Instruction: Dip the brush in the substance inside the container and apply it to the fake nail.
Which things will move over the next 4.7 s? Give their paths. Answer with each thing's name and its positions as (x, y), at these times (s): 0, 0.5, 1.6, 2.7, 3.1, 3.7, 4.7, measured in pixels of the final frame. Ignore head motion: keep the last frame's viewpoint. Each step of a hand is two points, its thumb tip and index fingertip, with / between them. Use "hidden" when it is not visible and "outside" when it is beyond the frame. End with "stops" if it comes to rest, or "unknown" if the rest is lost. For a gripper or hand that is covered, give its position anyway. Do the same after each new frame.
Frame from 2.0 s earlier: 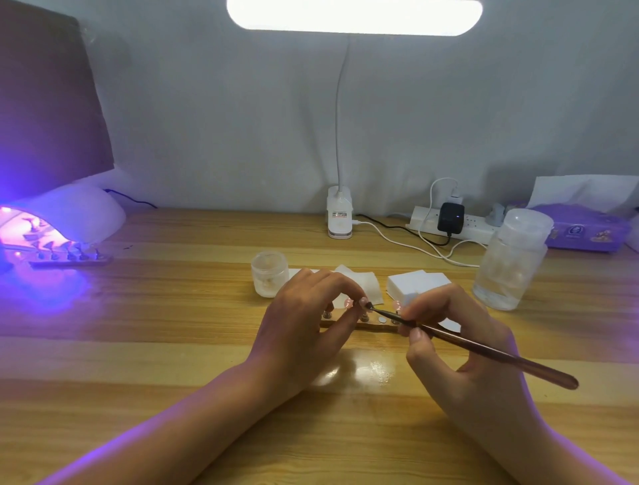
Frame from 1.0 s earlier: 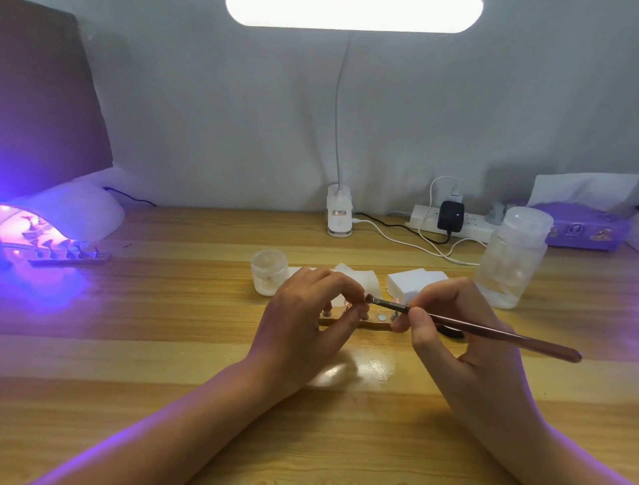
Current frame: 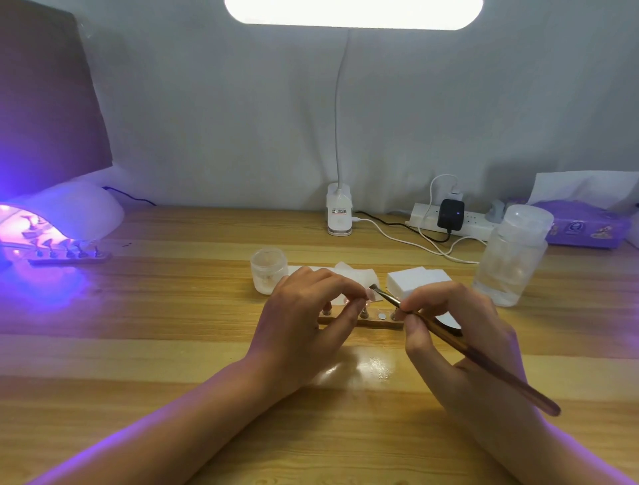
brown-handled nail brush: (465, 349) (463, 350) (460, 358) (455, 362) (454, 365) (448, 372) (453, 357)
right hand: (409, 318)/(400, 308) (407, 323)/(396, 314) (404, 326)/(397, 318) (400, 334)/(401, 314) (397, 336)/(398, 319) (401, 332)/(391, 317) (396, 318)/(408, 299)

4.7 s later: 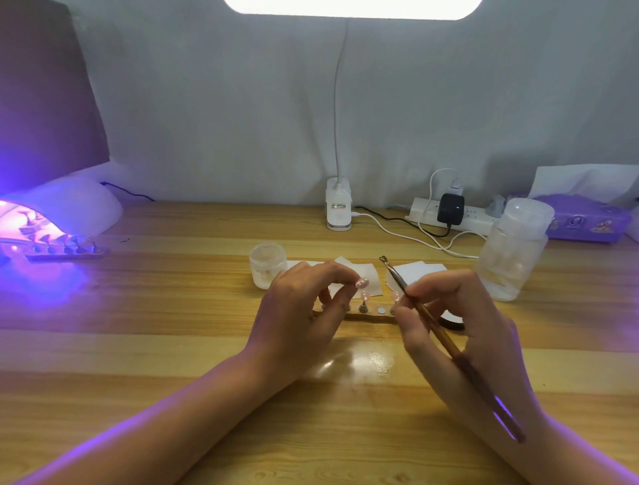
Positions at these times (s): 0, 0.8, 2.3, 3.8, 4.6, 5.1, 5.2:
brown-handled nail brush: (452, 350) (450, 358) (447, 333) (438, 332) (433, 332) (428, 333) (426, 330)
pink fake nail on metal peg: (361, 284) (362, 283) (373, 295) (391, 307) (396, 314) stops
left hand: (358, 287)/(359, 286) (355, 287)/(360, 284) (363, 292)/(368, 289) (349, 316)/(340, 284) (353, 325)/(361, 296) stops
right hand: (395, 311)/(408, 293) (398, 325)/(399, 307) (400, 311)/(402, 287) (388, 319)/(401, 289) (398, 323)/(402, 296) (397, 327)/(399, 298) (392, 331)/(399, 296)

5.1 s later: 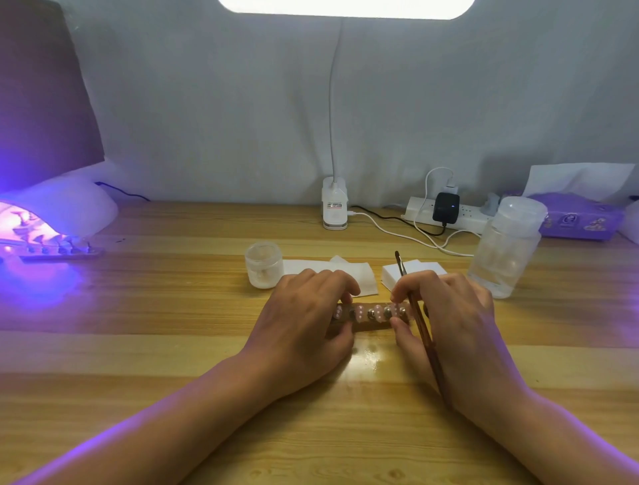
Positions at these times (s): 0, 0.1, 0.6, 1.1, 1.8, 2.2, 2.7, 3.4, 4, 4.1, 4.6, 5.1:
brown-handled nail brush: (423, 331) (421, 328) (416, 339) (413, 342) (421, 341) (434, 333) (435, 334) (567, 259) (466, 292) (464, 300) (457, 306) (469, 308)
small translucent gel jar: (264, 265) (264, 265) (264, 265) (264, 265) (264, 265) (264, 265) (264, 262) (382, 295) (397, 319) stops
pink fake nail on metal peg: (374, 314) (374, 314) (380, 316) (379, 318) (378, 311) (274, 237) (295, 270) (411, 346) (420, 375) (420, 377) (421, 375) (420, 371)
wooden nail display stand: (364, 318) (364, 318) (365, 317) (357, 311) (320, 309) stops
left hand: (350, 322)/(358, 293) (351, 323)/(357, 293) (356, 323)/(360, 294) (351, 309)/(349, 279) (373, 318)/(376, 303) (281, 244)/(285, 242) (300, 271)/(301, 268) (415, 350)/(414, 345) (425, 379)/(431, 372) (427, 382)/(434, 376) (428, 380)/(433, 371) (425, 375)/(431, 368)
right hand: (393, 325)/(394, 297) (387, 329)/(394, 294) (387, 329)/(385, 301) (386, 326)/(383, 301) (376, 322)/(391, 293) (400, 303)/(394, 285) (402, 301)/(393, 284) (528, 239)/(487, 238) (416, 295)/(425, 293) (412, 299)/(422, 297) (412, 305)/(420, 306) (416, 304)/(424, 301)

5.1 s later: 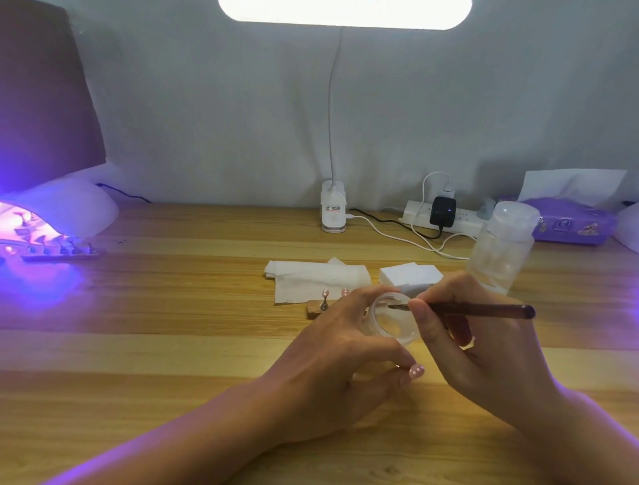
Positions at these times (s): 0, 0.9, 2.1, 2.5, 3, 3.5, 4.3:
brown-handled nail brush: (462, 309) (466, 292) (518, 300) (477, 330) (461, 327) (463, 333) (447, 360)
small translucent gel jar: (392, 318) (395, 319) (378, 300) (273, 261) (282, 267) (281, 266) (278, 264)
pink fake nail on metal peg: (415, 371) (417, 375) (405, 347) (302, 265) (310, 274) (350, 288) (359, 297)
left hand: (420, 374)/(426, 368) (419, 378)/(425, 372) (407, 351)/(409, 347) (306, 269)/(308, 267) (312, 275)/(314, 275) (349, 289)/(346, 287) (355, 302)/(355, 295)
right hand: (411, 305)/(419, 303) (419, 296)/(423, 295) (458, 282)/(452, 268) (430, 297)/(413, 281) (418, 299)/(402, 286) (412, 300)/(413, 282) (390, 329)/(393, 318)

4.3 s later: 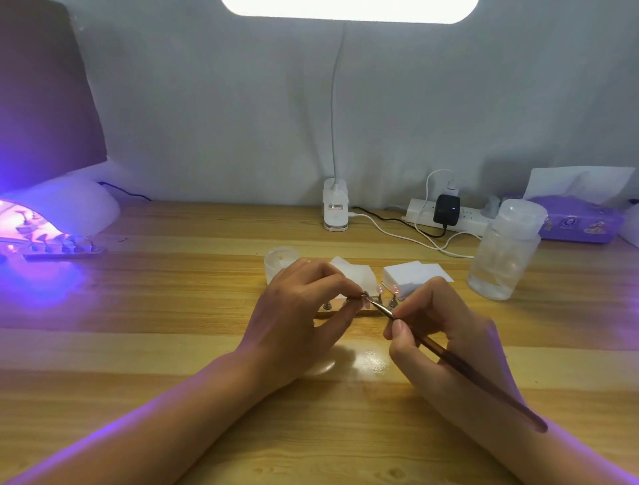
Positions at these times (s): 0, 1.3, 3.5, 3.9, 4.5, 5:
brown-handled nail brush: (454, 361) (462, 346) (444, 373) (456, 373) (477, 373) (455, 366)
left hand: (359, 301)/(358, 294) (359, 301)/(357, 295) (356, 288)/(355, 286) stops

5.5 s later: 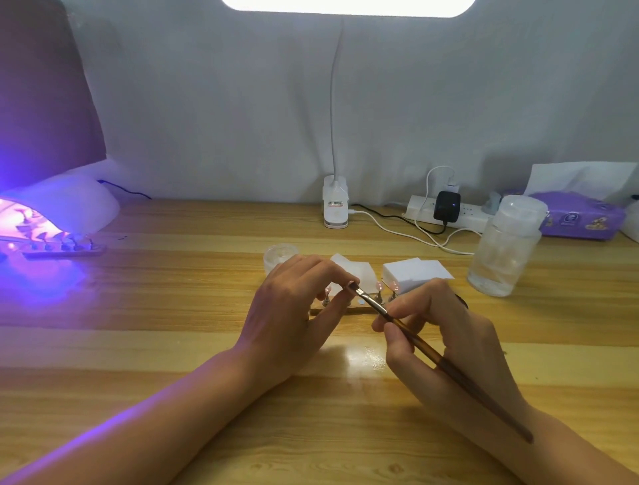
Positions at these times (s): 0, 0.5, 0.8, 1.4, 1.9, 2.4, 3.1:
brown-handled nail brush: (441, 362) (470, 366) (440, 349) (450, 356) (458, 361) (445, 356) (455, 358)
right hand: (386, 331)/(387, 315) (406, 325)/(402, 321) (385, 313)/(394, 291) (389, 324)/(387, 317) (396, 332)/(392, 327) (388, 312)/(384, 299) (393, 315)/(396, 316)

